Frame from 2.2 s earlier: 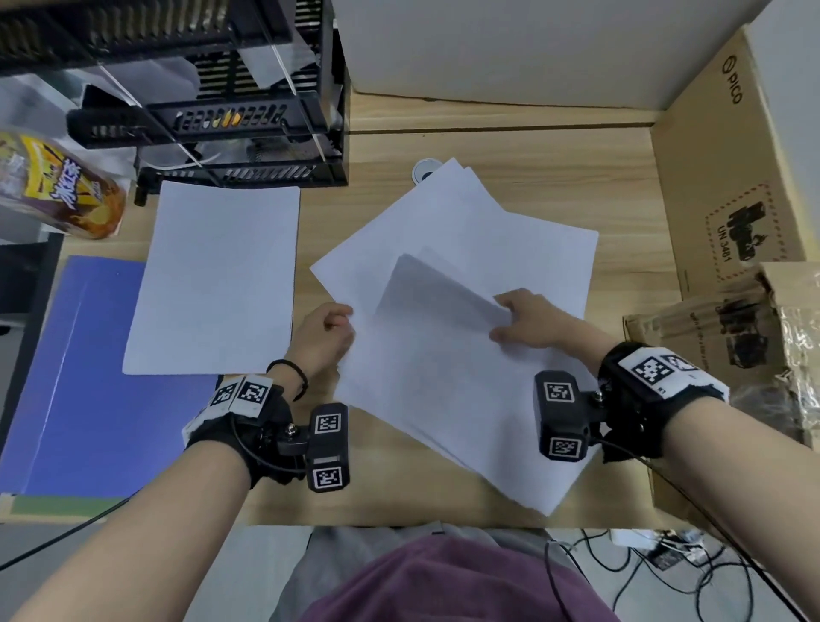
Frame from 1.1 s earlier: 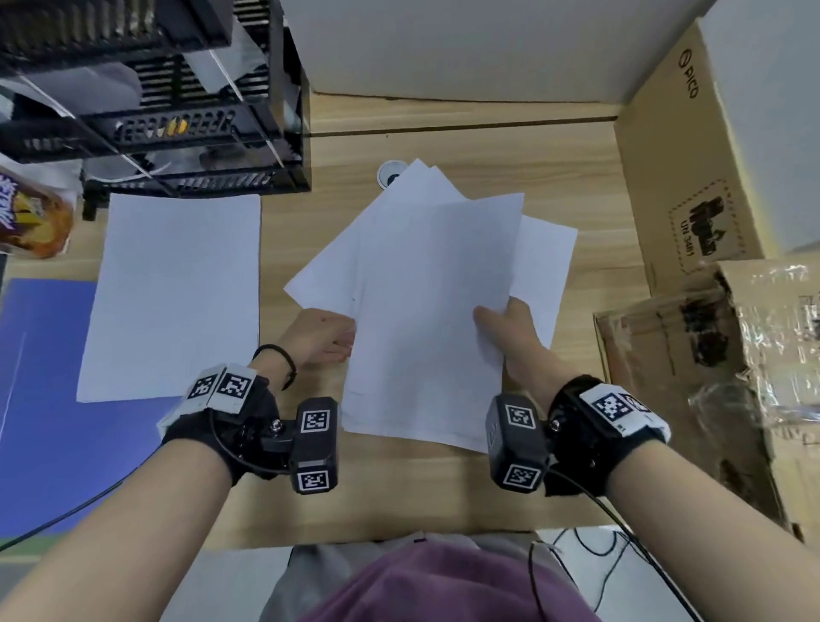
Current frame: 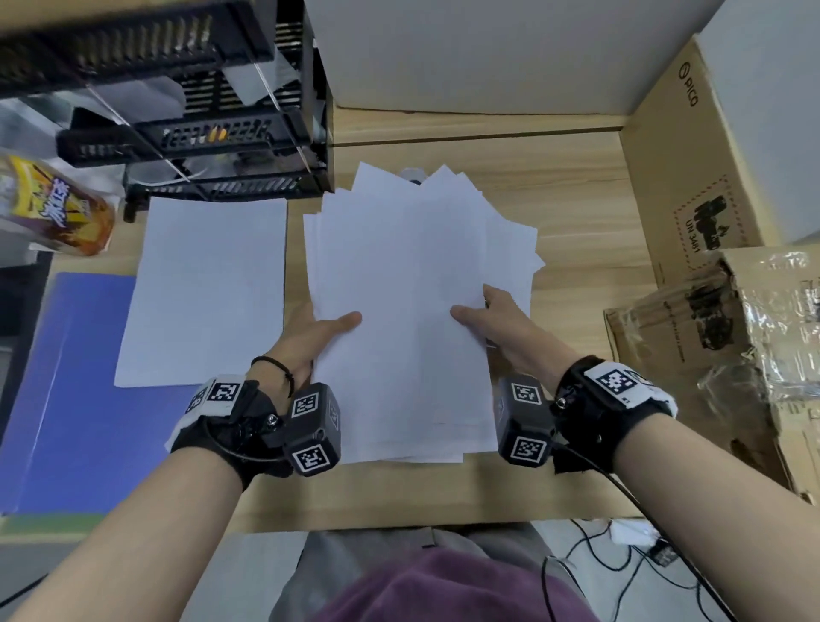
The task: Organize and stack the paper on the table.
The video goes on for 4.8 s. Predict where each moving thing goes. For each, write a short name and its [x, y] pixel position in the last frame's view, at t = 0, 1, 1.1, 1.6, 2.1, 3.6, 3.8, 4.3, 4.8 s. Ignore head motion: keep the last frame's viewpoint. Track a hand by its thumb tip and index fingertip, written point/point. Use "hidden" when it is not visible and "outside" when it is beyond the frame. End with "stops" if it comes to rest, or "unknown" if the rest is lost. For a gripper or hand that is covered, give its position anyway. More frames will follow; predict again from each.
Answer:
pile of white paper sheets: [407, 323] [347, 349] [350, 345] [370, 347] [364, 343] [455, 311] [452, 329] [396, 280] [350, 295]
left hand: [364, 313]/[346, 289] [302, 336]/[297, 325] [301, 334]/[302, 321] [306, 321]/[318, 328] [313, 351]/[309, 320] [416, 293]/[418, 277] [418, 321]/[419, 294] [345, 325]/[342, 285] [295, 320]/[277, 273]
right hand: [454, 310]/[450, 298] [587, 232]/[569, 221] [585, 227]/[568, 210] [446, 365]/[445, 370] [422, 338]/[449, 323] [518, 321]/[524, 302] [507, 336]/[521, 322] [461, 318]/[451, 303] [429, 321]/[432, 286]

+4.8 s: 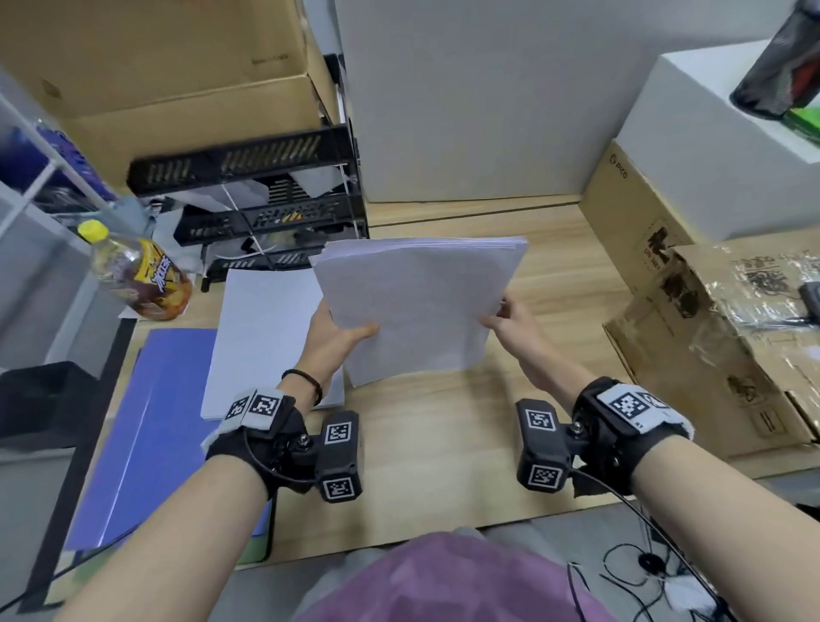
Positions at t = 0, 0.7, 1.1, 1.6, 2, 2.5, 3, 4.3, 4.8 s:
pile of white paper sheets: [418, 305] [414, 261] [418, 266] [432, 321] [430, 307] [430, 408] [337, 387] [343, 302] [305, 363]
left hand: [379, 325]/[360, 295] [362, 280]/[357, 256] [355, 284]/[363, 260] [361, 310]/[372, 292] [374, 318]/[382, 297] [392, 347]/[396, 339] [273, 342]/[269, 337] [261, 326]/[243, 335] [264, 379]/[260, 366]
right hand: [480, 318]/[476, 297] [481, 269]/[467, 247] [486, 268]/[473, 265] [492, 289]/[474, 278] [496, 278]/[488, 290] [454, 338]/[463, 353] [424, 359]/[415, 361] [412, 300]/[405, 301] [377, 361]/[366, 364]

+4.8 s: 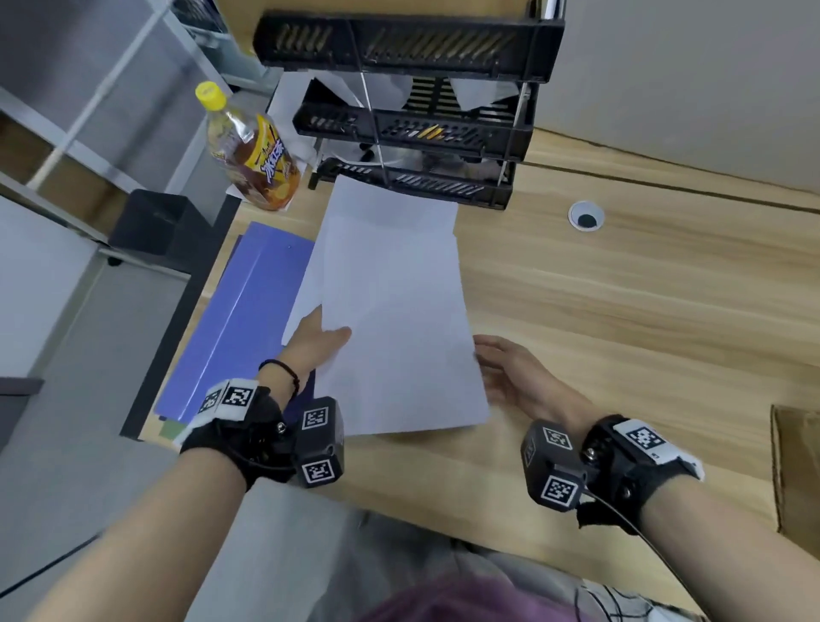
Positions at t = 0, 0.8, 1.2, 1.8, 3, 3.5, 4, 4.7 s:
pile of white paper sheets: [395, 321] [365, 251] [392, 275] [568, 334] [568, 385] [603, 339] [563, 357] [648, 225]
left hand: [349, 323]/[349, 303] [348, 234]/[336, 216] [381, 268]/[382, 239] [499, 318]/[485, 288] [461, 323]/[480, 310] [494, 264]/[503, 245] [468, 325]/[478, 311] [543, 238]/[541, 235]
right hand: [473, 350]/[459, 346] [442, 306]/[434, 294] [455, 333]/[454, 322] [601, 358]/[596, 320] [624, 364]/[601, 326] [684, 288]/[666, 264] [619, 352]/[593, 348] [679, 288]/[654, 284]

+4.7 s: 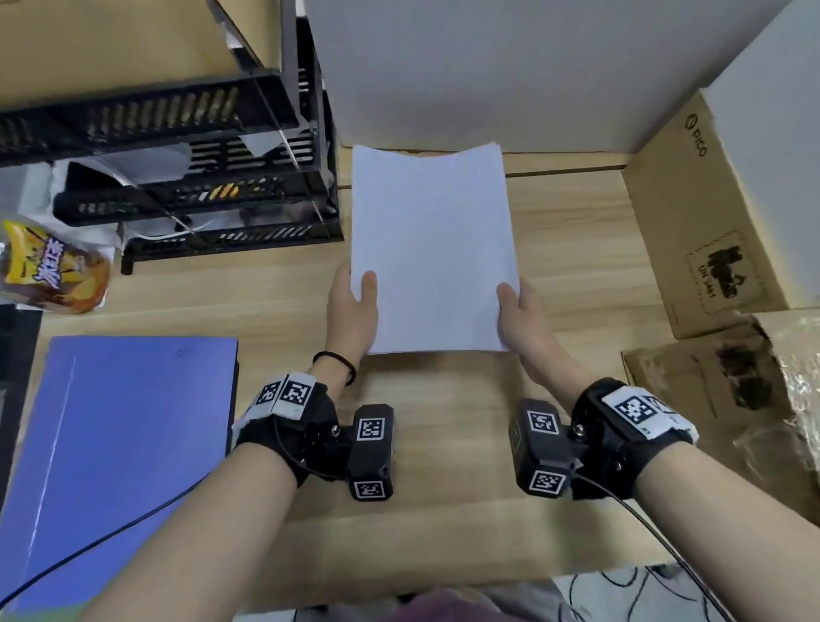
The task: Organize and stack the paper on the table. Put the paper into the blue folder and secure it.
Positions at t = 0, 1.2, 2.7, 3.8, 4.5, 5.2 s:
blue folder: [122, 455] [122, 455] [310, 499] [302, 543] [313, 476] [303, 481]
left hand: [368, 273]/[371, 267] [377, 312]/[364, 283] [245, 550]/[244, 529] [124, 551]/[154, 496] [219, 496]/[218, 451] [284, 380]/[293, 368]
right hand: [501, 285]/[487, 282] [479, 316]/[480, 290] [386, 505]/[383, 501] [264, 539]/[246, 527] [384, 502]/[375, 474] [432, 413]/[413, 413]

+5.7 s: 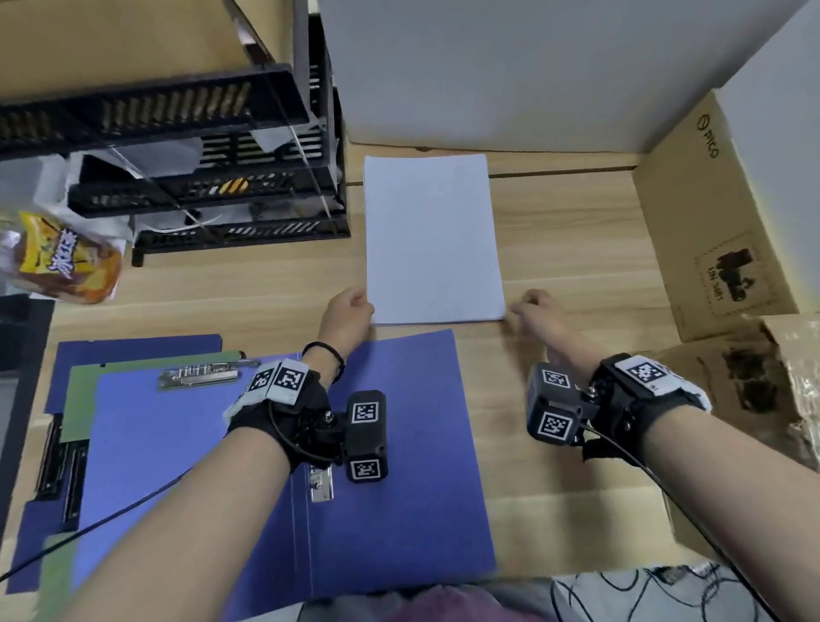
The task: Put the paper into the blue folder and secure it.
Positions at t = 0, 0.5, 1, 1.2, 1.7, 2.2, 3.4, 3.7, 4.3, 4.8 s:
thin batch of white sheets: hidden hidden hidden hidden hidden [440, 306] [423, 476] [404, 468] [398, 457] [399, 454]
left hand: [370, 306]/[382, 300] [373, 309]/[379, 303] [365, 311]/[366, 303] [369, 310]/[379, 298] [367, 306]/[368, 290] [387, 340]/[392, 308] [286, 426]/[296, 407] [287, 429]/[307, 416] [295, 440]/[303, 448] [309, 501]/[298, 492]
right hand: [506, 308]/[512, 306] [491, 306]/[500, 306] [493, 295]/[490, 295] [493, 304]/[496, 300] [485, 301]/[473, 284] [504, 389]/[492, 367] [485, 442]/[485, 472] [463, 438]/[464, 468] [449, 431]/[446, 444] [449, 432]/[441, 438]

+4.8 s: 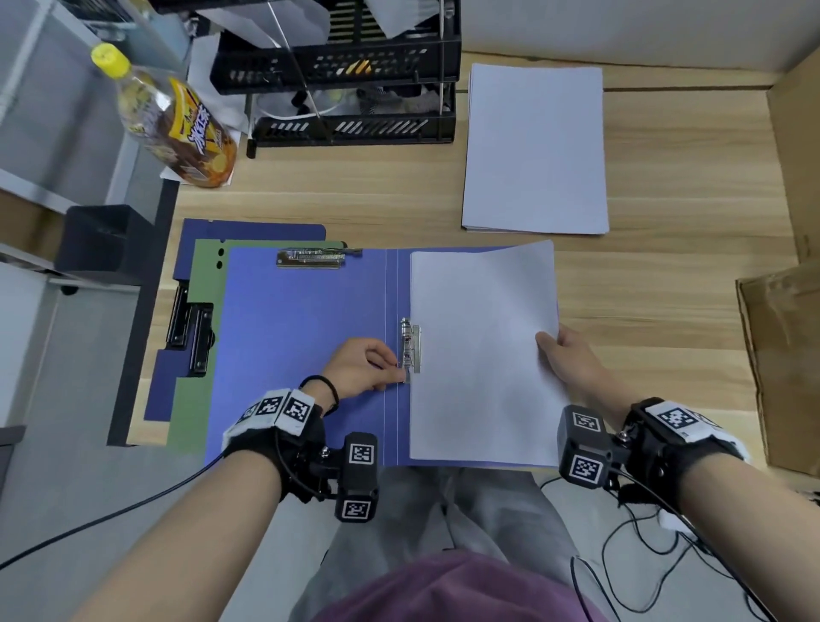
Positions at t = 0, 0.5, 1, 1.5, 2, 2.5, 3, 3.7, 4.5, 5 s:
pile of white paper sheets: [536, 149] [536, 149] [536, 149] [536, 149] [536, 149] [541, 142] [550, 133] [571, 119] [519, 70] [519, 70]
thin batch of white sheets: hidden hidden hidden hidden hidden hidden hidden hidden [549, 200] [447, 219]
left hand: [406, 375]/[395, 368] [395, 347]/[396, 356] [431, 275]/[439, 279] [457, 207]/[458, 196] [468, 199]/[484, 192] [474, 205]/[469, 196] [478, 191]/[485, 185] [492, 193]/[493, 166] [459, 249]/[465, 221] [377, 232]/[371, 182]
right hand: [540, 336]/[529, 342] [554, 339]/[557, 337] [603, 319]/[600, 319] [623, 222]/[612, 216] [619, 217]/[619, 216] [610, 212]/[622, 201] [611, 206]/[601, 202] [596, 204]/[590, 200] [582, 237]/[586, 230] [534, 227]/[533, 190]

